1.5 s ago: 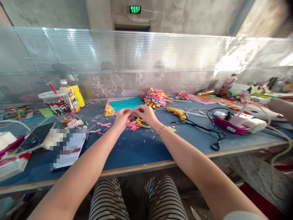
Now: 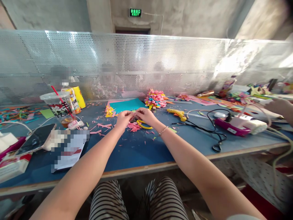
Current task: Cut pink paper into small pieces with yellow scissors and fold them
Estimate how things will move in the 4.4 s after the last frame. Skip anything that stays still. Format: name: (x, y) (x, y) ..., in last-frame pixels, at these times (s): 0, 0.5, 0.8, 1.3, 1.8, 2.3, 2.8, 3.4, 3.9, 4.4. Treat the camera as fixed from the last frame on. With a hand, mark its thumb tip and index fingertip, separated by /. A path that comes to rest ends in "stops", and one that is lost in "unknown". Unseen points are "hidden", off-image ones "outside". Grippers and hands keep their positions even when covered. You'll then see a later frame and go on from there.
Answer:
small pink paper piece: (135, 113) (134, 114) (134, 113) (122, 116) hidden hidden hidden hidden hidden hidden
yellow and red scissors: (143, 125) (143, 125) (143, 125) (143, 124) (142, 124) (141, 124) (141, 121) (150, 118) (162, 116) (162, 116)
left hand: (135, 113)/(134, 114) (134, 112)/(133, 114) (133, 113)/(131, 114) (124, 120)/(123, 120) (118, 115)/(121, 115) (128, 120)/(129, 121) (117, 116)/(118, 112) (112, 113)/(112, 110) (130, 120)/(131, 120) (122, 119)/(125, 118)
right hand: (136, 112)/(137, 115) (136, 113)/(137, 114) (135, 116)/(136, 117) (135, 124)/(134, 126) (132, 124)/(133, 125) (138, 122)/(137, 121) (142, 120)/(139, 113) (153, 116)/(150, 112) (141, 120)/(139, 118) (143, 119)/(140, 117)

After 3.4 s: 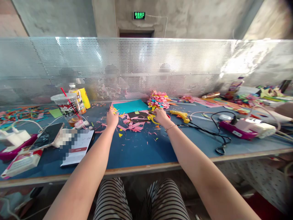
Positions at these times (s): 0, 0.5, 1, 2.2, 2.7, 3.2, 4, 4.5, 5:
yellow and red scissors: (153, 119) (164, 118) stops
left hand: (116, 113)/(116, 111) (133, 121)/(134, 121) (126, 120)/(128, 119) unknown
right hand: (156, 117)/(153, 114) (144, 121)/(142, 119) (146, 120)/(143, 118) (147, 112)/(147, 113) (146, 113)/(146, 112) (144, 114)/(142, 113) (143, 115)/(143, 115) (143, 115)/(140, 112) (146, 114)/(145, 113)

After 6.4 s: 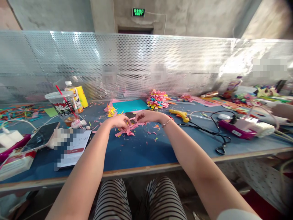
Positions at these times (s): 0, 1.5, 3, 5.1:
bunch of pink paper scraps: (130, 129) (132, 128) (136, 133) (136, 133)
left hand: (128, 129)/(131, 126) (131, 129)/(133, 127) (129, 118)/(130, 116) (136, 120)/(136, 121)

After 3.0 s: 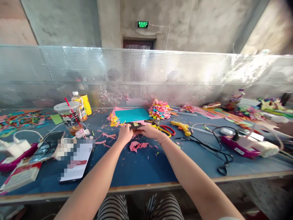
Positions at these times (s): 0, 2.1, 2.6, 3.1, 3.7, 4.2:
teal paper sheet: (132, 115) hidden (133, 108) (133, 112) (132, 111) (135, 85)
pink paper sheet: (117, 110) hidden hidden (114, 112) (115, 113) (130, 90)
left hand: (131, 129)/(132, 127) (138, 132)/(138, 132) (128, 129)/(126, 129) (129, 129)/(128, 127) (131, 130)/(130, 128) (131, 130)/(130, 128)

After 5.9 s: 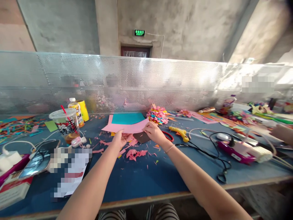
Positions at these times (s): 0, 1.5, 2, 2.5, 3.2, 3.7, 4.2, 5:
yellow and red scissors: (166, 136) (156, 134) (154, 139) (149, 140) stops
large pink paper sheet: (127, 127) (110, 109) (106, 110) (114, 112) (118, 113) stops
left hand: (125, 128)/(127, 129) (119, 119)/(120, 119) (115, 119)/(115, 119) (119, 120)/(119, 122) (122, 121)/(122, 123) stops
right hand: (145, 129)/(142, 131) (151, 130)/(154, 132) (146, 133)/(147, 134) (141, 134)/(143, 133) (142, 132)/(143, 134) unknown

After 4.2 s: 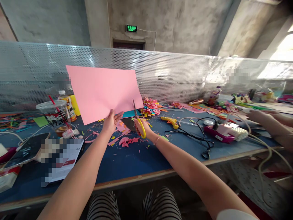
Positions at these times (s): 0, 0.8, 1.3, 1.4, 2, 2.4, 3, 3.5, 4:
large pink paper sheet: (106, 93) (107, 93) (112, 95) (111, 95) (110, 93) (115, 93) (115, 92) (120, 94) (119, 94)
left hand: (113, 109)/(114, 111) (114, 109)/(114, 112) (116, 111)/(117, 113) (116, 110)/(117, 113) (115, 110)/(116, 112) (118, 111)/(120, 112) (118, 111)/(121, 112) (121, 112)/(124, 113) (121, 112)/(123, 112)
right hand: (134, 119)/(136, 125) (134, 117)/(135, 124) (135, 116)/(136, 123) (135, 116)/(136, 123) (134, 117)/(136, 124) (138, 114)/(137, 123) (136, 115)/(137, 124) (141, 112)/(138, 123) (139, 113)/(138, 122)

